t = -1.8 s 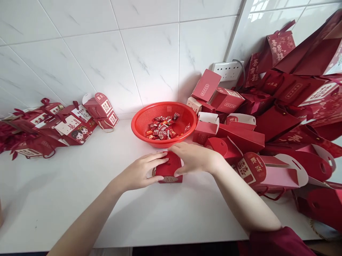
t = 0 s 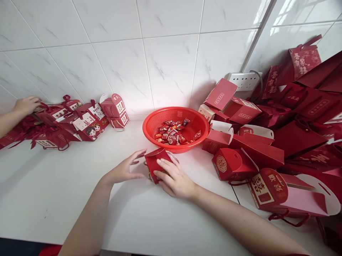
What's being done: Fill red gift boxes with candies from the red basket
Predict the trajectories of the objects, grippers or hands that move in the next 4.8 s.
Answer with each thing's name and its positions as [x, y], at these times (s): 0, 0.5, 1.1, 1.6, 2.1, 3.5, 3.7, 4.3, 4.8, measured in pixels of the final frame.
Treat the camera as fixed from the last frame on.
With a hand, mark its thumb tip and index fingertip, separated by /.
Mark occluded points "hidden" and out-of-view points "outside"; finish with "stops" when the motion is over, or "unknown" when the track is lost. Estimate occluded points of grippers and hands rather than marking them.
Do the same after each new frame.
small red gift box with gold rope handle: [158, 164] [152, 159] [113, 126] [116, 122] [115, 122] [111, 128] stops
small red gift box with red cord handles: [234, 164] [234, 164] [234, 164] [234, 164] [234, 164] [234, 164] [234, 164] [234, 164] [199, 181]
left hand: [146, 174]/[148, 151] [151, 171]/[151, 150] [119, 133]/[101, 127] [120, 129]/[101, 124] [119, 133]/[97, 126] [123, 129]/[101, 124] [131, 114]/[127, 105] [175, 172]/[189, 165] [194, 166]/[195, 145]
right hand: [164, 182]/[155, 173] [167, 173]/[161, 157] [165, 178]/[157, 170] [164, 177]/[156, 170] [166, 177]/[157, 171] [172, 156]/[164, 150] [233, 107]/[224, 104] [242, 151]/[245, 149] [201, 150]/[212, 154]

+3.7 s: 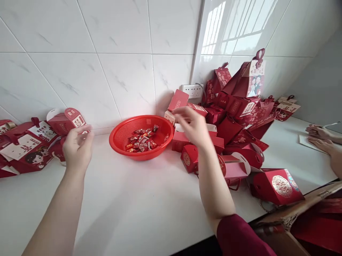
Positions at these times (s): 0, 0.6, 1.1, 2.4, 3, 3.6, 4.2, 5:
small red gift box with red cord handles: [191, 158] [191, 158] [167, 183] [134, 151] [122, 148] [130, 164] [137, 169] [137, 176]
left hand: [92, 133]/[86, 124] [140, 181]/[152, 171] [158, 170]/[157, 152] [109, 149]/[101, 167] [98, 146]/[92, 165] [110, 149]/[98, 132] [127, 165]/[126, 163] [133, 164]/[129, 169]
right hand: [178, 118]/[173, 115] [199, 149]/[200, 147] [162, 155]/[171, 156] [156, 123]/[159, 132] [143, 157]/[136, 133] [160, 167]/[143, 138] [160, 139]/[150, 131] [164, 148]/[165, 148]

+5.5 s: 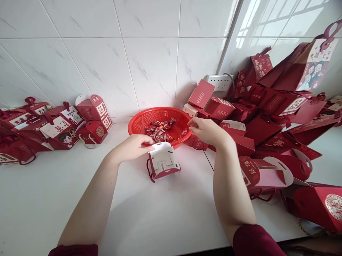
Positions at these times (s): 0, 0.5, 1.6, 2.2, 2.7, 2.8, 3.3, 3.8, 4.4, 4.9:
small red gift box with red cord handles: [163, 161] [165, 175] stops
red candy packet with white dots: hidden hidden [169, 141] [170, 144] [162, 136] [164, 138] [165, 140] [167, 147] [167, 147] [167, 156]
left hand: [156, 147]/[153, 150] [156, 153]/[151, 158] [167, 147]/[165, 151] [168, 149]/[166, 151] [163, 143]/[164, 133] [164, 145]/[163, 136] [167, 144]/[166, 143] [168, 152]/[164, 154] [171, 159]/[167, 151] [160, 158]/[158, 159]
right hand: [191, 127]/[188, 127] [171, 132]/[172, 128] [170, 144]/[168, 144] [170, 149]/[169, 145] [168, 149]/[168, 131] [171, 143]/[169, 130] [172, 143]/[169, 140] [172, 146]/[176, 151] [177, 145]/[181, 150] [178, 151]/[173, 151]

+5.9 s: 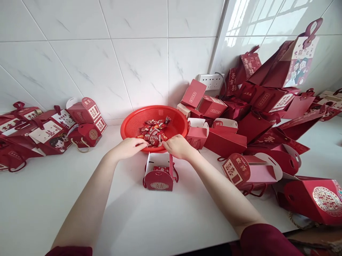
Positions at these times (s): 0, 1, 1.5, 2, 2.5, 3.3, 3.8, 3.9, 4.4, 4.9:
red and gold candy packet: hidden hidden hidden [162, 130] [150, 130] [155, 145] [154, 140] [154, 142] [156, 139] [157, 144]
left hand: [147, 144]/[149, 145] [153, 148]/[141, 152] [154, 148]/[142, 152] [153, 150]/[143, 153] [144, 133]/[146, 138] [147, 143]/[151, 148] [145, 141]/[152, 146] [146, 142]/[153, 147] [154, 151]/[158, 152] [156, 157]/[161, 157]
right hand: [165, 144]/[168, 149] [159, 144]/[156, 142] [162, 140]/[163, 136] [159, 128]/[161, 128] [159, 127]/[164, 131] [162, 149]/[161, 156] [161, 151]/[161, 160] [162, 154]/[162, 162] [163, 150]/[166, 159] [163, 149]/[165, 162]

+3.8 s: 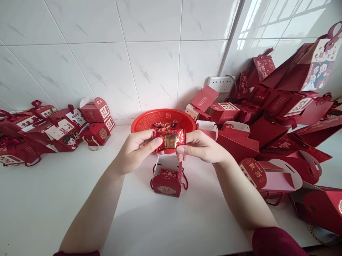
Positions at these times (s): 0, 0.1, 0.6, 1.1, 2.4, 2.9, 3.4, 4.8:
small red gift box with red cord handles: [167, 178] [167, 178] [167, 178] [167, 178] hidden [170, 171] [167, 169] [172, 174]
red and gold candy packet: [170, 140] [171, 142] [173, 139] [172, 144] [170, 156] [179, 160] [173, 167] [173, 167]
left hand: [163, 140]/[168, 146] [164, 141]/[169, 147] [171, 150]/[174, 152] [173, 156]/[177, 157] unknown
right hand: [179, 151]/[178, 160] [179, 153]/[179, 162] [181, 150]/[183, 160] [180, 149]/[181, 163] [178, 158]/[178, 166] [186, 158]/[189, 167] [185, 160]/[184, 164] [187, 184]/[190, 188]

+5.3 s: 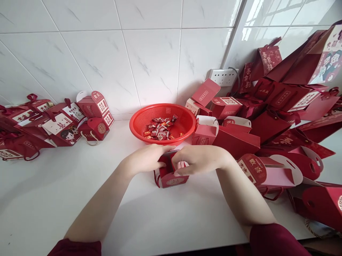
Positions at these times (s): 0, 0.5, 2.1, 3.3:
small red gift box with red cord handles: [172, 171] [174, 171] [161, 167] [84, 115]
left hand: [165, 164]/[178, 151] [173, 181]/[168, 175] [155, 176]/[158, 160] [91, 120]/[77, 112]
right hand: [178, 174]/[185, 174] [181, 163]/[185, 162] [182, 155]/[182, 156] [202, 140]/[201, 143]

